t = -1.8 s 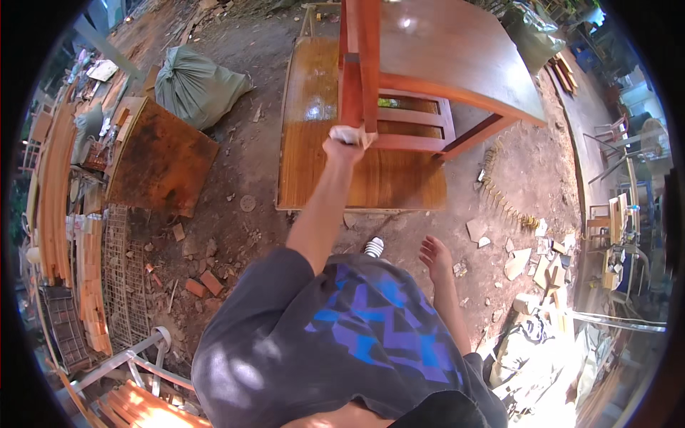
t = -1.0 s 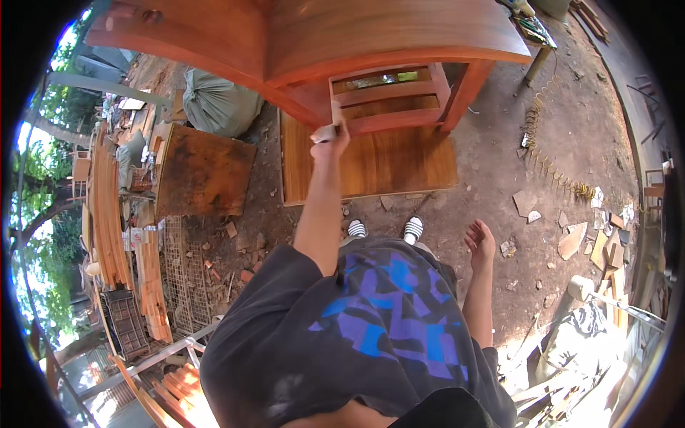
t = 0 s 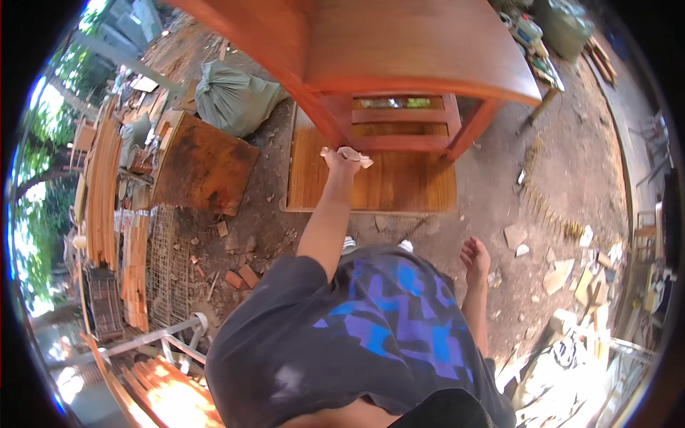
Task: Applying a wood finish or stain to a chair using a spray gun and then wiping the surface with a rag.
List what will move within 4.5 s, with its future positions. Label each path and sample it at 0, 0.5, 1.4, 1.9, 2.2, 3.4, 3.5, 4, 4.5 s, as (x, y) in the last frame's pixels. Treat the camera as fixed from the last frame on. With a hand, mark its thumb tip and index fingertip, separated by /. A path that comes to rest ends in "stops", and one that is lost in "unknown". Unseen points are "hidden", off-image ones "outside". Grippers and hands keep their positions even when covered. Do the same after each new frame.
white rag with light stains: (347, 156) (305, 110) (278, 21) (260, 10) hidden outside outside (282, 30) (286, 60)
left hand: (321, 148)/(341, 140) (309, 114)/(314, 105) (304, 51)/(301, 31) (271, 53)/(283, 23) unknown
right hand: (478, 241)/(471, 237) (465, 221)/(459, 219) (445, 205)/(437, 205) (376, 93)/(369, 78) (360, 51)/(354, 42) (381, 46)/(408, 39) (385, 40)/(409, 39) (355, 35)/(384, 36) (361, 30)/(365, 38)

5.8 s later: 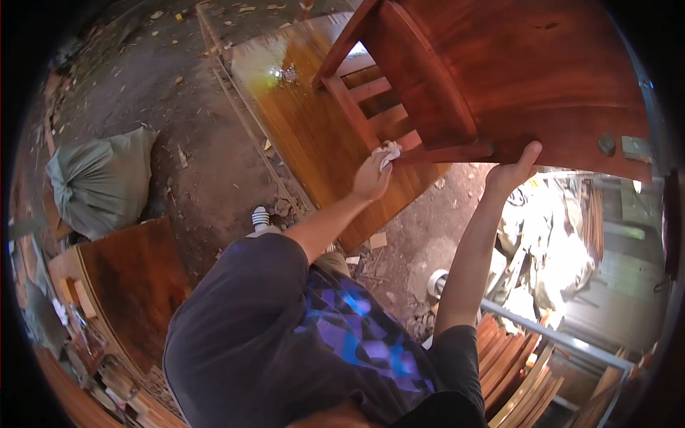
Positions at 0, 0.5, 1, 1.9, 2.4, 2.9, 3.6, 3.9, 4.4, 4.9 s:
white rag with light stains: (390, 154) (388, 150) (377, 104) (365, 157) (431, 151) (435, 88) (378, 41) (330, 72) (349, 42) (336, 63)
left hand: (393, 165)/(397, 155) (375, 164)/(391, 151) (360, 112)/(373, 102) (367, 151)/(374, 157) (442, 153)/(442, 136) (457, 92)/(452, 74) (395, 43)/(388, 25) (333, 57)/(340, 49) (356, 45)/(358, 32) (330, 64)/(337, 55)
right hand: (535, 145)/(533, 131) (537, 149)/(539, 140) (532, 142)/(534, 137) (533, 141)/(529, 127) (533, 142)/(529, 128) (535, 145)/(533, 135) (538, 155)/(533, 143) (544, 159)/(530, 137) (555, 173)/(543, 156) (538, 164)/(537, 159)

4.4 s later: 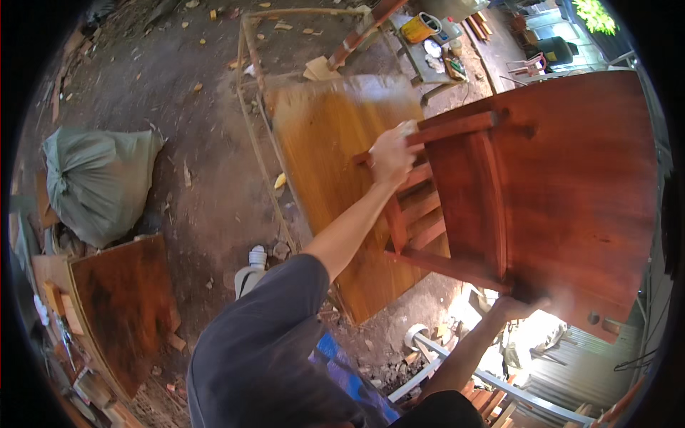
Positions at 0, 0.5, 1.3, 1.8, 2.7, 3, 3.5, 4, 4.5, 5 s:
white rag with light stains: (400, 137) (385, 161) (408, 231) (346, 124) (409, 124) (459, 101) (555, 178) (652, 236) (656, 260) (595, 211)
left hand: (407, 143)/(411, 127) (380, 164)/(385, 150) (420, 240)/(419, 238) (337, 107)/(351, 110) (414, 138)/(424, 130) (467, 117)/(485, 112) (544, 217)/(567, 226) (648, 268)/(653, 260) (631, 271)/(650, 245) (579, 220)/(577, 198)
right hand: (549, 303)/(542, 279) (538, 294)/(537, 278) (535, 287)/(536, 271) (543, 315)/(542, 298) (548, 316)/(540, 303) (547, 315)/(539, 303) (530, 311)/(529, 295) (429, 337)/(425, 319) (339, 366)/(336, 359) (390, 365)/(384, 362)

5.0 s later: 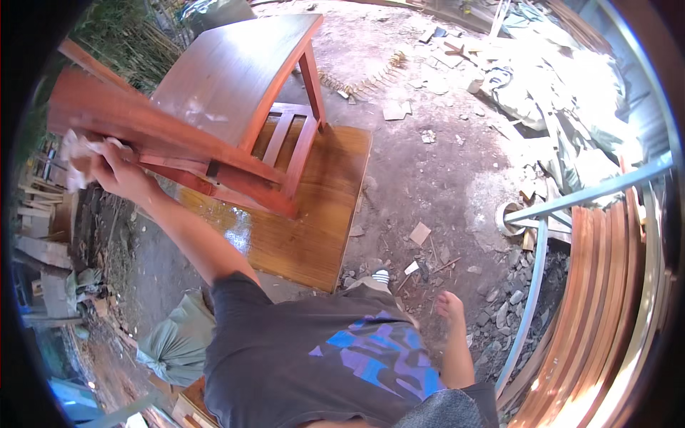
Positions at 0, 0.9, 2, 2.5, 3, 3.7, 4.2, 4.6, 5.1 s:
white rag with light stains: (84, 157) (358, 54) (332, 52) (270, 57) (245, 53) (252, 51) (234, 53) stops
white rag with brown stains: (243, 66) (243, 66) (243, 66) (243, 66) (243, 66) (243, 66) (243, 66) (242, 59) (250, 47)
left hand: (103, 148)/(100, 146) (338, 44)/(334, 49) (304, 85)/(306, 88) (318, 89)/(322, 95) (239, 59)/(248, 63) (247, 52)/(252, 53) (227, 53)/(231, 58) stops
right hand: (446, 292)/(441, 292) (485, 152)/(486, 155) (330, 51)/(332, 52) (272, 51)/(272, 53) (244, 49)/(246, 52) (255, 43)/(253, 47) (246, 51)/(245, 50) (240, 53)/(238, 55) (249, 38)/(245, 43)

